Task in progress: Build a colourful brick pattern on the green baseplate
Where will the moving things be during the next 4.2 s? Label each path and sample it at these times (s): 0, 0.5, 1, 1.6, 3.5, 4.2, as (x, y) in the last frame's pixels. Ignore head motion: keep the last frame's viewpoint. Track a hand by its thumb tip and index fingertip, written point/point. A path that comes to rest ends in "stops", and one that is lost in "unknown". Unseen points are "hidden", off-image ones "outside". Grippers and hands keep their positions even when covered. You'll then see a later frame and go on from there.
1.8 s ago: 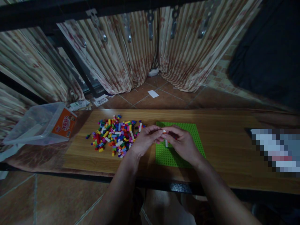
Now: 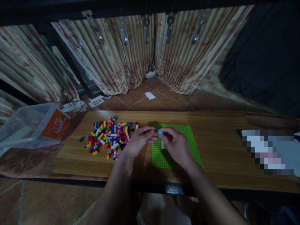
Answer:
light blue brick: (160, 132) (174, 135) (171, 134) (171, 134) hidden (171, 135)
left hand: (157, 131)/(157, 131) (162, 138)/(166, 135) (166, 139)/(168, 135) (169, 137)/(169, 136) (178, 146)/(171, 133) (157, 135)/(155, 127)
right hand: (162, 134)/(160, 131) (175, 138)/(172, 135) (174, 136)/(171, 133) (174, 134)/(172, 137) (179, 133)/(179, 134) (165, 133)/(166, 130)

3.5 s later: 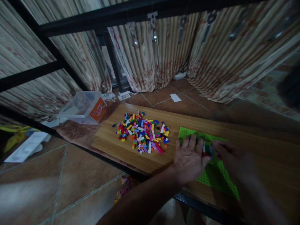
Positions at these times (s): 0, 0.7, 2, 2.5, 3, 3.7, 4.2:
orange brick: hidden hidden hidden (174, 128) (198, 135) (201, 147) (201, 149)
left hand: (211, 157)/(204, 141) (187, 138)/(186, 130) (125, 116)/(128, 111) (167, 123)/(168, 128) (193, 136)/(188, 140) (161, 136)/(165, 136) (192, 147)/(195, 146)
right hand: (214, 143)/(212, 144) (201, 139)/(201, 137) unknown

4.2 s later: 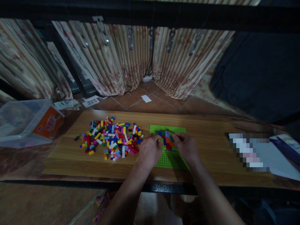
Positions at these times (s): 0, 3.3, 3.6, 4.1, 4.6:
left hand: (160, 142)/(163, 140) (99, 143)/(104, 137) (103, 142)/(106, 137) (123, 138)/(123, 138) (163, 140)/(161, 138)
right hand: (173, 135)/(172, 139) (169, 137)/(174, 136) (171, 134)/(174, 136) (179, 130)/(178, 131) (166, 145)/(165, 137)

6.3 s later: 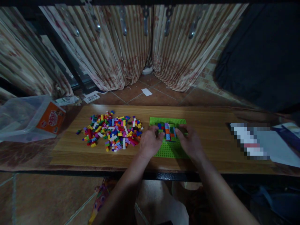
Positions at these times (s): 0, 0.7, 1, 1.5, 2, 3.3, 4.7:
left hand: (162, 133)/(159, 129) (165, 136)/(158, 127) (165, 136)/(158, 126) (167, 133)/(162, 121) (173, 142)/(168, 125) (166, 141)/(163, 122) (158, 138)/(162, 120)
right hand: (176, 129)/(179, 126) (169, 132)/(175, 127) (168, 133)/(172, 126) (184, 126)/(181, 125) (178, 126)/(175, 125) (179, 130)/(175, 124) (168, 132)/(168, 125)

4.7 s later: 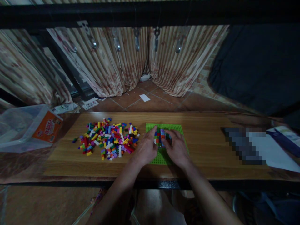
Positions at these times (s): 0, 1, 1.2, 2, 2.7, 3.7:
multicoloured brick assembly: (163, 138) (167, 141) stops
left hand: (154, 145)/(157, 126) (149, 137)/(151, 126) (153, 138)/(157, 130) (158, 138)/(162, 140) (166, 153)/(164, 132) (170, 153)/(164, 132)
right hand: (164, 139)/(165, 131) (172, 139)/(168, 138) (174, 138)/(170, 136) (178, 139)/(175, 140) (174, 138)/(172, 132) (166, 140)/(169, 134)

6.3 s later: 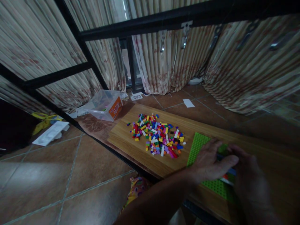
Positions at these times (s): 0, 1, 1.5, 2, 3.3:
left hand: (240, 161)/(225, 142) (223, 148)/(220, 138) (208, 148)/(210, 141) (206, 156)/(206, 150) (217, 158)/(207, 148)
right hand: (247, 154)/(232, 150) (245, 154)/(232, 150) (235, 164)/(231, 162) (236, 170)/(231, 164) (226, 161)/(229, 158)

